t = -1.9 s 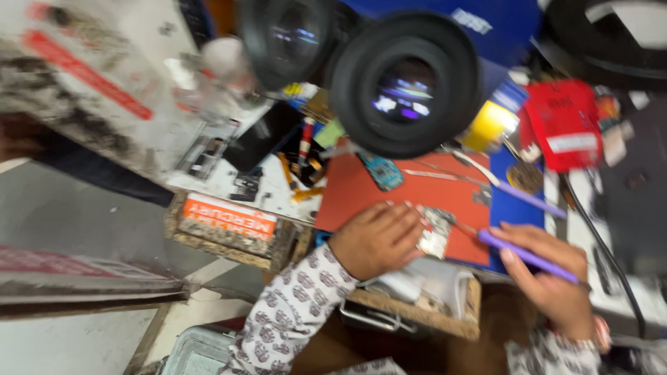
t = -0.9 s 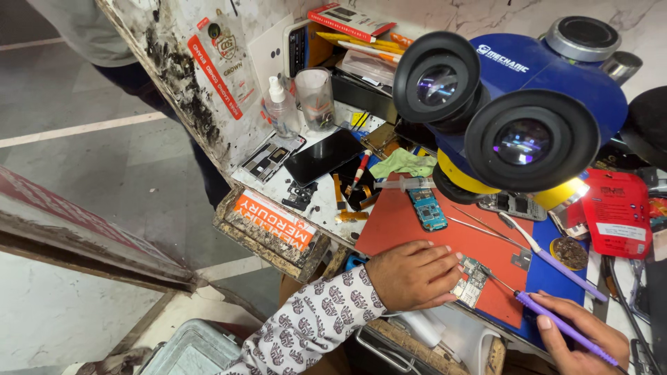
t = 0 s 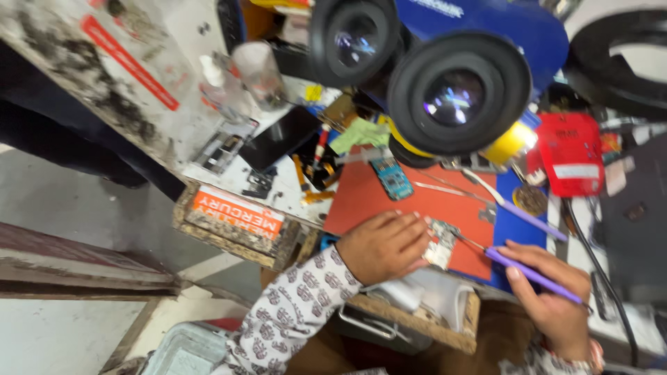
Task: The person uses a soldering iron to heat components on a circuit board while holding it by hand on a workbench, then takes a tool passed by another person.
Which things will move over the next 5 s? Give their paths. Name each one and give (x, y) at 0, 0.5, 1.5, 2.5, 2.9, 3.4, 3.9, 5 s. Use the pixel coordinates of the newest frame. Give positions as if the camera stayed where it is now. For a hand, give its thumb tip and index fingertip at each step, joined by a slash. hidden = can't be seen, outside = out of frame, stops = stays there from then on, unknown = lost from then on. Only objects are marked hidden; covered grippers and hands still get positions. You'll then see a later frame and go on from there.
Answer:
purple soldering iron: (523, 270) (516, 278) (512, 273) (509, 280) (508, 276) (511, 265) (513, 265) (517, 272)
silver phone circuit board: (440, 244) (437, 249) (424, 248) (388, 242) (391, 239) (432, 240) (436, 239) (437, 249)
left hand: (424, 262)/(424, 234) (421, 267)/(422, 239) (405, 265)/(415, 232) (373, 257)/(376, 228) (375, 253)/(379, 224) (413, 259)/(419, 228) (418, 258)/(421, 230) (419, 266)/(427, 235)
right hand: (509, 266)/(503, 248) (505, 274)/(503, 256) (504, 277)/(498, 260) (499, 284)/(496, 266) (499, 281)/(495, 262) (496, 264)/(490, 247) (501, 261)/(497, 245) (505, 274)/(501, 256)

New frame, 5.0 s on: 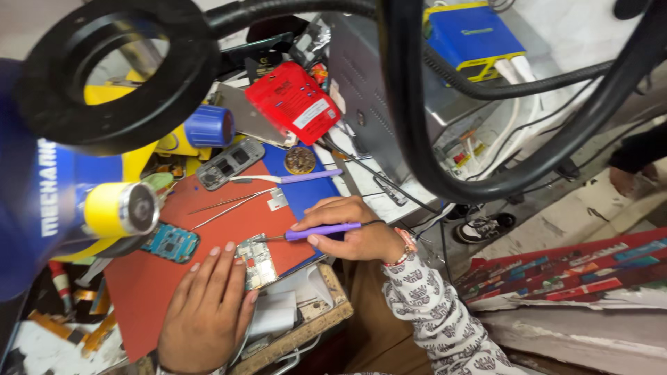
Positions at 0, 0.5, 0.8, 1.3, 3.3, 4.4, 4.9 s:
left hand: (253, 291)/(237, 260) (247, 298)/(228, 273) (248, 297)/(230, 271) (249, 293)/(231, 269) stops

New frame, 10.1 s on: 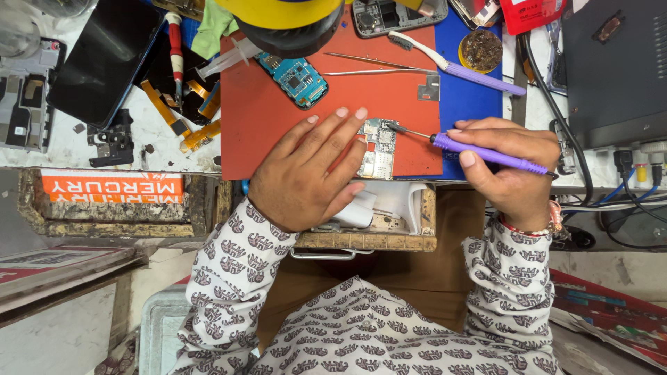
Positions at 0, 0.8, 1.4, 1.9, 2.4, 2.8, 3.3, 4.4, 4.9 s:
purple soldering iron: (476, 152) (477, 150) (462, 155) (452, 158) stops
left hand: (359, 181)/(355, 145) (376, 177)/(348, 140) (374, 178)/(343, 153) (365, 168)/(346, 165) (360, 170)/(347, 168) (360, 172)/(347, 167) (359, 170)/(347, 163) stops
right hand: (460, 148)/(458, 134) (462, 147)/(457, 127) (443, 149)/(441, 131) (434, 156)/(430, 137) stops

